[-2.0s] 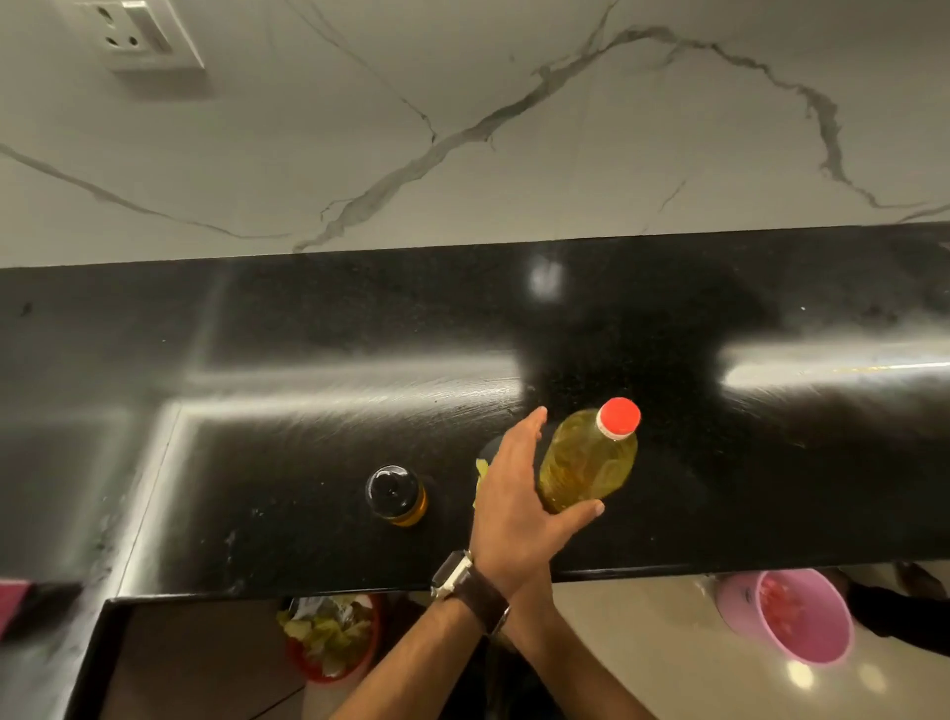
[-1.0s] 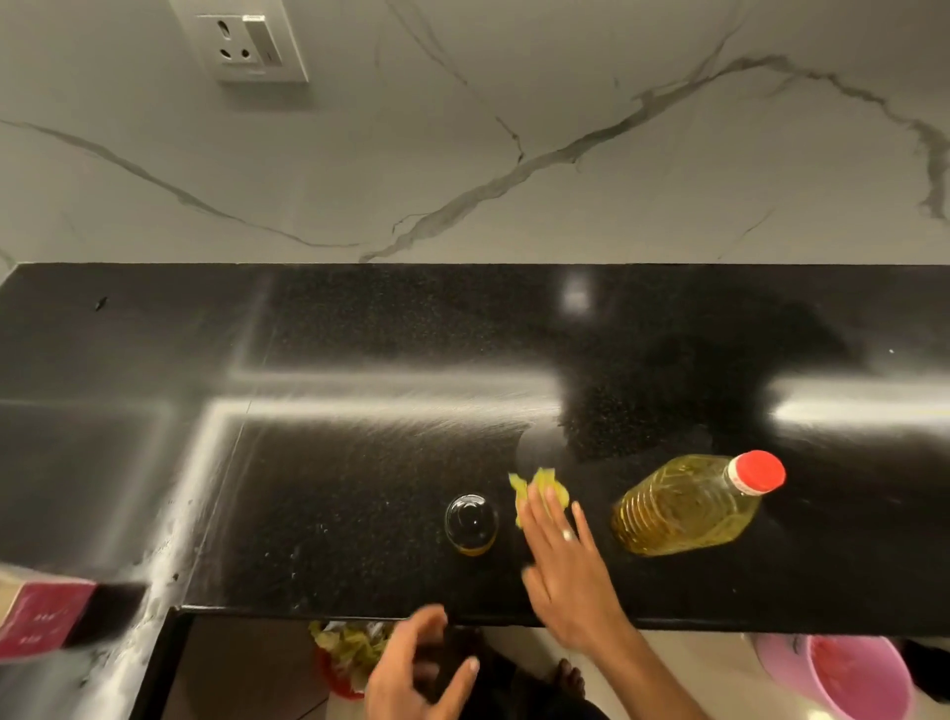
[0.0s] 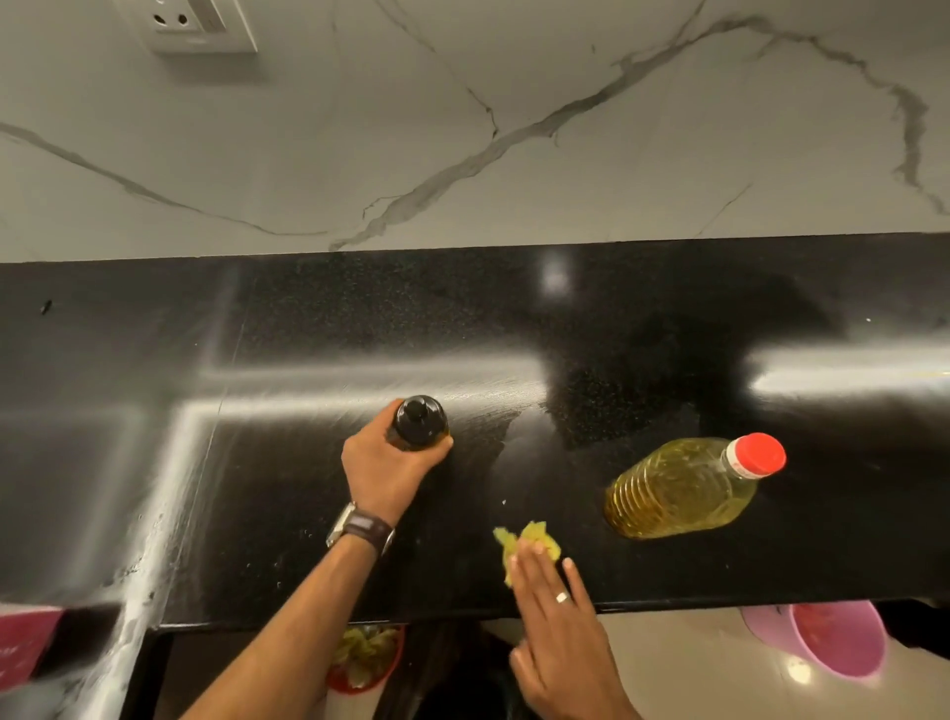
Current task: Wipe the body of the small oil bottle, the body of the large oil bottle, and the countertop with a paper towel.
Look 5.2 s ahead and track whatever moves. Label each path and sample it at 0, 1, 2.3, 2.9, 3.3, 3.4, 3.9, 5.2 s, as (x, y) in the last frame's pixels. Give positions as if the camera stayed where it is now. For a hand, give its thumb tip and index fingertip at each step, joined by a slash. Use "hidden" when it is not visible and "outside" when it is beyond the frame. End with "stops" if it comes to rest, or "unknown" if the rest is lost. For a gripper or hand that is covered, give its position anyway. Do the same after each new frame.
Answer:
small oil bottle with black cap: (420, 423) (419, 413) (419, 413) (419, 413) (419, 413) (419, 413) (419, 413) (452, 520)
yellow paper towel: (528, 546) (477, 553) (271, 570) (448, 470) (500, 400) (484, 447) hidden (577, 546)
left hand: (453, 443)/(428, 407) (352, 649)/(318, 615) (308, 673)/(250, 607) (333, 633)/(251, 583) (358, 629)/(304, 578) (355, 641)/(305, 595) (390, 482)/(329, 430) (480, 541)/(462, 495)
right hand: (518, 656)/(512, 560) (494, 672)/(465, 567) (302, 683)/(268, 599) (441, 588)/(425, 500) (478, 471)/(495, 407) (458, 523)/(474, 450) (342, 640)/(316, 573) (572, 693)/(570, 602)

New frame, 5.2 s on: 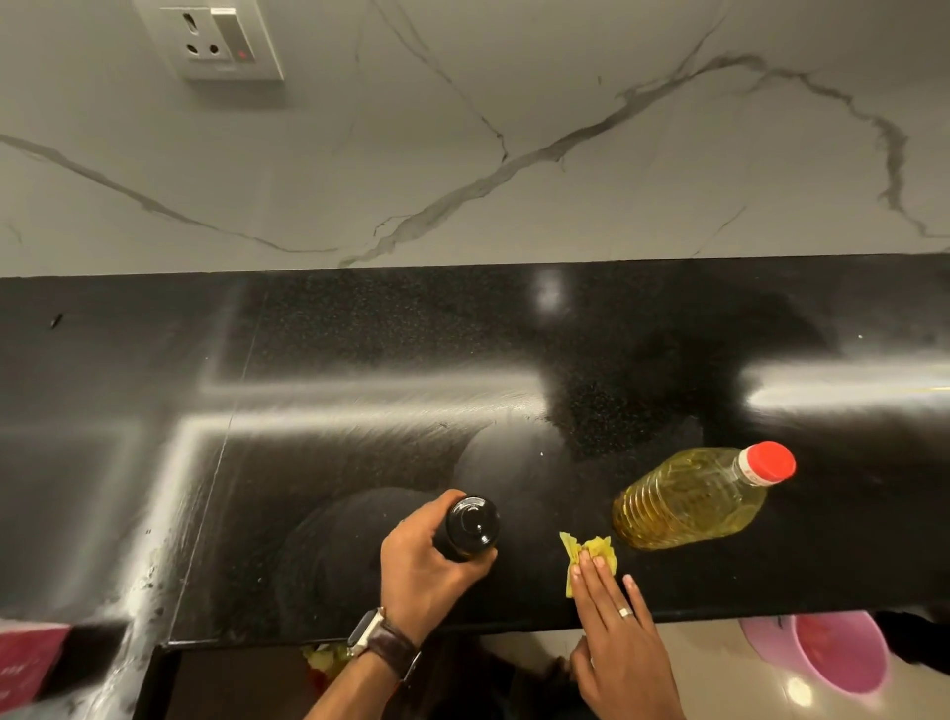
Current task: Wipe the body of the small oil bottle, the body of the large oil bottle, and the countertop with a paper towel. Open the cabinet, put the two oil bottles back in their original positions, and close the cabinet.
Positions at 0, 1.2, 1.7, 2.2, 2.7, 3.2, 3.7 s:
yellow paper towel: (588, 558) (130, 569) (139, 615) (151, 611) stops
right hand: (587, 706)/(582, 614) (153, 589)/(142, 591) (172, 629)/(145, 589) (497, 630)/(496, 625) (548, 635)/(566, 581) (873, 175)/outside unknown

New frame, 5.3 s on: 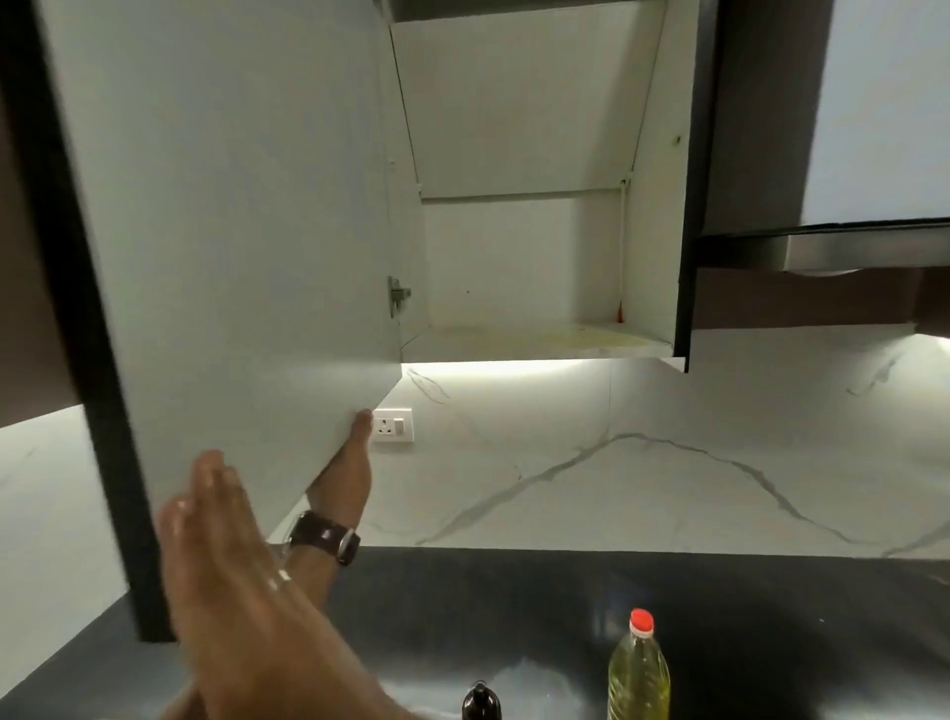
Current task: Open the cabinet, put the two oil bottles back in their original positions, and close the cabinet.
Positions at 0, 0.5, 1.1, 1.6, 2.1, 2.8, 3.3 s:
small oil bottle with black cap: (481, 707) (481, 707) (481, 707) (481, 707) outside (500, 643) (496, 405)
large oil bottle with red cap: (638, 678) (638, 678) (638, 678) (638, 678) (638, 696) (617, 602) (604, 370)

